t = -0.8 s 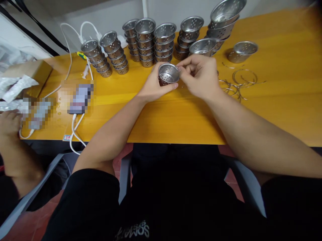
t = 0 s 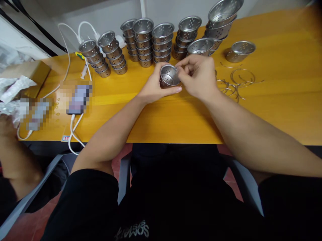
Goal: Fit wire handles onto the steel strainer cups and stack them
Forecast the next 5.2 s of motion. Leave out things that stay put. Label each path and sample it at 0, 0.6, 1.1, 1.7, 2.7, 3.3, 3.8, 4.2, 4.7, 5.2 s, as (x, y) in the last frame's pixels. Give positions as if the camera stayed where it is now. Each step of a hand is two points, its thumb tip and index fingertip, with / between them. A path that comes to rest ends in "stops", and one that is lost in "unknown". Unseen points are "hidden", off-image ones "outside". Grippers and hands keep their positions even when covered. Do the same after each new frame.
perforated steel strainer cup: (170, 76) (170, 77) (165, 75) (164, 75) (163, 71) (164, 72) (209, 25) (204, 39) stops
curved wire handle: (175, 72) (175, 73) (168, 75) (165, 78) (164, 72) (164, 75) hidden hidden hidden hidden
left hand: (177, 92)/(171, 66) (177, 89)/(171, 66) (171, 84)/(169, 67) (169, 85)/(168, 67) (170, 81)/(164, 60) (169, 81)/(165, 57) (169, 80)/(163, 58) (169, 80)/(166, 58) (168, 81)/(166, 64) (167, 82)/(167, 63)
right hand: (167, 70)/(175, 71) (167, 70)/(174, 71) (168, 79)/(174, 74) (166, 82)/(173, 79) (163, 78)/(170, 66) (161, 86)/(160, 79) (194, 45)/(206, 41) (194, 54)/(203, 47) (227, 17)/(230, 11) (226, 70)/(267, 35)

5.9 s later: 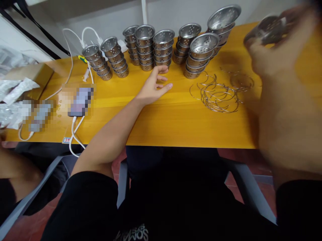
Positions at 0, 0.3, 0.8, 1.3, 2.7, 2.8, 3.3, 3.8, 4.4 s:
perforated steel strainer cup: (204, 46) (204, 46) (204, 46) (203, 45) (221, 36) stops
perforated steel strainer cup: (206, 68) (193, 72) (169, 80) (169, 82) (170, 80) (170, 80) (169, 81) (168, 79) (167, 79)
stack of steel strainer cups: (195, 66) (195, 66) (195, 66) (195, 64) (210, 58) stops
curved wire handle: hidden hidden hidden hidden hidden hidden hidden (204, 84) (197, 76)
left hand: (167, 85)/(167, 69) (169, 89)/(167, 69) (173, 89)/(169, 67) (172, 92)/(169, 69) (170, 91)/(167, 68) (171, 90)/(167, 68) (171, 91)/(167, 69) (170, 90)/(166, 67) (168, 87)/(165, 67)

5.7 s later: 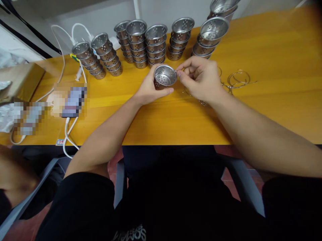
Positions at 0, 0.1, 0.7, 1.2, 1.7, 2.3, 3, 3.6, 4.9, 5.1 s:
perforated steel strainer cup: (165, 77) (165, 77) (167, 80) (169, 82) (167, 81) (164, 77) (162, 77) (163, 77) (239, 5) (228, 11)
curved wire handle: (179, 76) (179, 76) (174, 77) (171, 79) (168, 82) (166, 78) (164, 79) (164, 80) (239, 5) outside
left hand: (167, 90)/(164, 67) (167, 87)/(165, 66) (171, 95)/(168, 68) (174, 95)/(171, 74) (172, 92)/(170, 74) (170, 86)/(165, 68) (170, 86)/(166, 65) (169, 86)/(165, 67) (165, 87)/(165, 67) (165, 87)/(165, 68)
right hand: (175, 73)/(175, 77) (173, 73)/(176, 76) (167, 76)/(174, 76) (167, 75)/(173, 78) (170, 84)/(177, 81) (168, 81)/(175, 72) (165, 92)/(168, 82) (167, 91)/(167, 83) (223, 43)/(232, 20) (218, 47)/(225, 25)

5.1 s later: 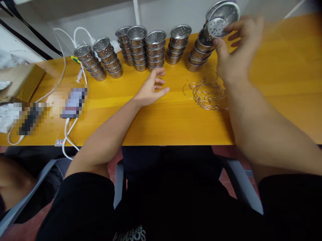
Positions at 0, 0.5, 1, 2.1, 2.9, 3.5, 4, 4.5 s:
perforated steel strainer cup: (222, 20) (216, 27) (215, 29) stops
perforated steel strainer cup: (180, 33) (180, 33) (180, 33) (183, 34) (160, 69) (164, 66) (175, 60) (174, 68)
perforated steel strainer cup: hidden hidden hidden hidden (158, 77) (158, 73) (169, 71) (170, 77)
short stack of steel strainer cups: (174, 56) (174, 56) (174, 56) (173, 55) (155, 83) (155, 81) (147, 77) (137, 72)
left hand: (164, 89)/(164, 72) (164, 91)/(165, 73) (164, 90)/(165, 73) (163, 88)/(165, 79) (163, 87)/(157, 62) (163, 89)/(158, 65) (152, 85)/(147, 67) (150, 81)/(147, 49)
right hand: (214, 52)/(220, 33) (211, 45)/(220, 29) (193, 59)/(192, 42) (176, 61)/(177, 44) (154, 90)/(157, 87) (156, 81)/(158, 82) (169, 78)/(179, 74) (166, 79)/(168, 76)

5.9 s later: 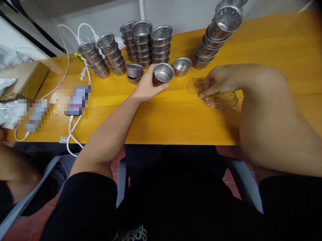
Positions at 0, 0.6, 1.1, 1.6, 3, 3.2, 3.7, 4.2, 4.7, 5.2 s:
curved wire handle: (200, 92) (197, 88) (195, 85) (193, 66) (177, 72) (176, 73) (171, 75) (168, 79) stops
left hand: (167, 84)/(164, 66) (167, 84)/(164, 66) (168, 84)/(164, 66) (166, 84)/(164, 66) (176, 89)/(169, 68) (176, 93)/(169, 69) (168, 79)/(168, 75) (165, 90)/(167, 76) (164, 90)/(167, 75) (166, 88)/(167, 72)

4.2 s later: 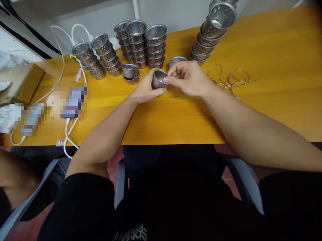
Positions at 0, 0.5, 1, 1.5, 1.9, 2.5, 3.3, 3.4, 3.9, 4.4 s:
perforated steel strainer cup: (160, 79) (159, 79) (159, 77) (159, 75) (163, 73) (167, 79) (176, 72) stops
perforated steel strainer cup: (177, 62) (177, 62) (177, 62) (177, 62) (177, 62) (176, 65) (167, 53) (166, 54) (155, 75) (157, 76)
left hand: (162, 90)/(163, 76) (160, 90)/(163, 75) (162, 88)/(162, 72) (166, 86)/(162, 67) (165, 88)/(160, 65) (165, 81)/(158, 75) (167, 93)/(167, 76) (168, 90)/(165, 70) (165, 83)/(157, 62) (165, 85)/(158, 64)
right hand: (158, 81)/(169, 81) (160, 82)/(168, 81) (158, 83)/(167, 75) (162, 84)/(159, 81) (165, 84)/(167, 81) (181, 77)/(177, 69) (173, 70)/(174, 66) (171, 71)/(173, 68) (186, 66)/(185, 65) unknown

